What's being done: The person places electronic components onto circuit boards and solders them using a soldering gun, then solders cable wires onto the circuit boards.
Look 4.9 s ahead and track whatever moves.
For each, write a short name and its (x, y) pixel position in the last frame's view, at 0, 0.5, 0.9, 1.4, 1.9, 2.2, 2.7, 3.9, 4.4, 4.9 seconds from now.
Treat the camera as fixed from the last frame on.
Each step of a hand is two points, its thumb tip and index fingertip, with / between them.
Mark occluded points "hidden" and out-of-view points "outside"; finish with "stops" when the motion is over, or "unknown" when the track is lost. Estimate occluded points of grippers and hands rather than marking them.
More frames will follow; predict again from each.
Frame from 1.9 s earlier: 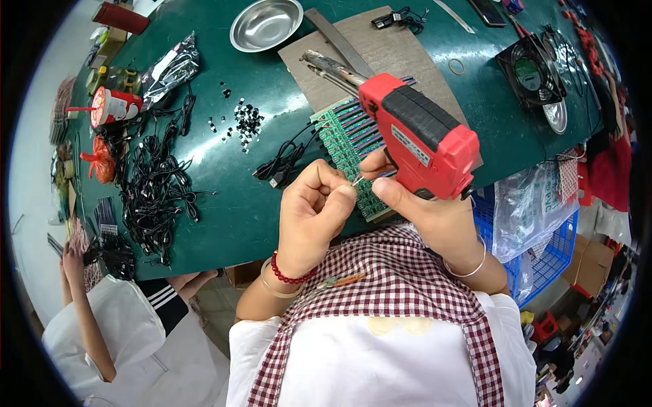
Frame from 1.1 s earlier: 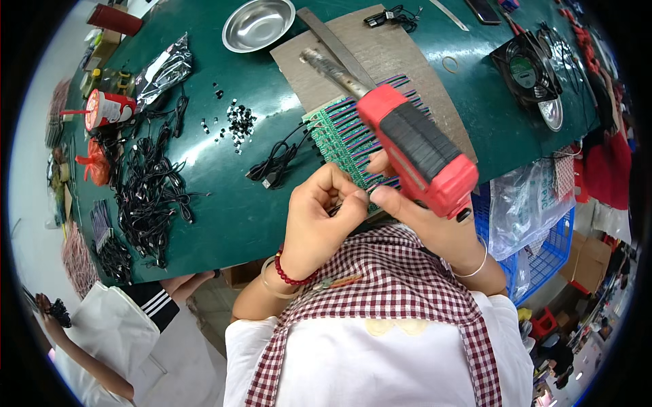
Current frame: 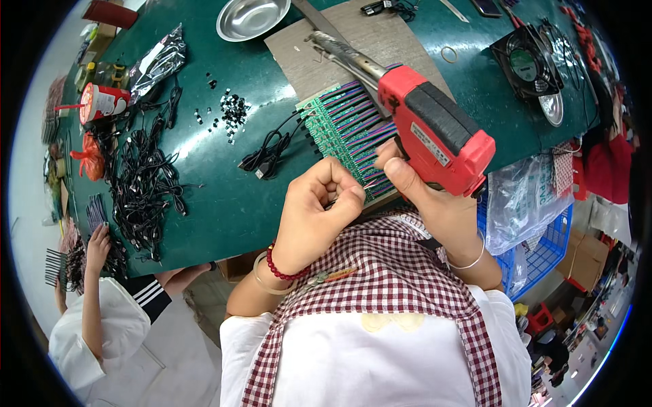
red and black soldering gun: (426, 122) (413, 138) (476, 135) (443, 166) (438, 170) (476, 140) (413, 165) (398, 146) (431, 133) (425, 161)
black bundled USB cable: (332, 199) (334, 203) (304, 170) (314, 123) (312, 122) (335, 142) (276, 193) (277, 193) (338, 208) (345, 242)
left hand: (360, 193)/(355, 192) (363, 194)/(359, 190) (319, 165)/(318, 160) (304, 126)/(301, 119) (306, 122)/(302, 117) (321, 147)/(316, 141) (354, 199)/(357, 198) (353, 200)/(357, 200) (352, 201)/(350, 198) (373, 207)/(367, 204)
right hand: (387, 175)/(395, 144) (379, 191)/(383, 173) (446, 167)/(448, 141) (424, 199)/(427, 178) (417, 200)/(421, 185) (423, 182)/(431, 149) (398, 193)/(408, 154) (380, 202)/(396, 142) (404, 187)/(405, 164) (384, 205)/(398, 162)

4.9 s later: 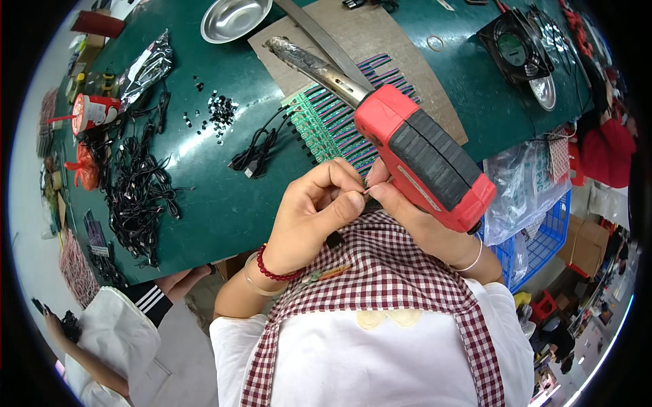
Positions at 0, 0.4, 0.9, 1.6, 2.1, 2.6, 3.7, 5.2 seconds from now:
red and black soldering gun: (413, 151) (431, 153) (444, 117) (463, 122) (429, 157) (424, 164) (439, 176) (387, 118)
black bundled USB cable: (335, 237) (344, 242) (326, 193) (303, 130) (299, 118) (226, 156) (230, 158) (255, 153)
left hand: (361, 199)/(356, 197) (365, 197)/(364, 192) (353, 192)/(348, 186) (296, 135)/(292, 131) (292, 121)/(287, 116) (292, 122)/(287, 117) (297, 123)/(290, 118) (337, 187)/(330, 177)
right hand: (373, 197)/(385, 153) (380, 191)/(395, 153) (394, 165)/(393, 153) (431, 162)/(434, 149) (409, 187)/(414, 170) (407, 192)/(411, 175) (413, 207)/(418, 184) (353, 186)/(356, 159)

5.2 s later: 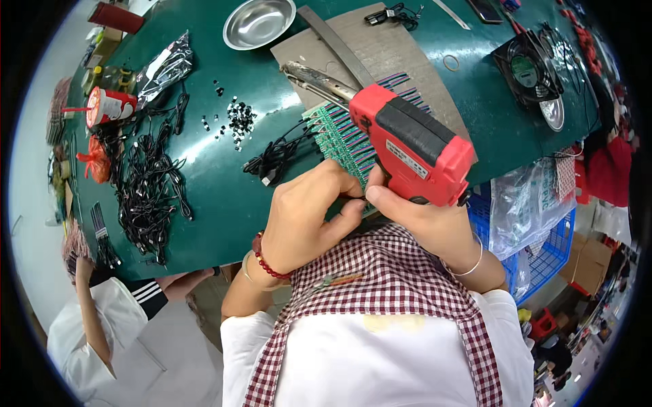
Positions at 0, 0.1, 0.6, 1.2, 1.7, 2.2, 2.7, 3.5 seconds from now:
red and black soldering gun: (405, 139) (403, 151) (425, 144) (419, 153) (453, 182) (437, 190) (453, 190) (449, 198)
black bundled USB cable: (341, 201) (344, 208) (359, 191) (344, 204) (323, 143) (324, 138) stops
left hand: (354, 202)/(349, 192) (361, 208)/(356, 199) (359, 187)/(358, 194) (360, 205)/(359, 196) (317, 145)/(311, 143) (317, 142)/(311, 142) stops
right hand: (370, 202)/(375, 177) (379, 199)/(385, 176) (388, 189)/(392, 171) (387, 195)/(392, 165) (438, 208)/(442, 190) (417, 215)/(423, 200) (429, 219)/(433, 204) (423, 225)/(428, 209)

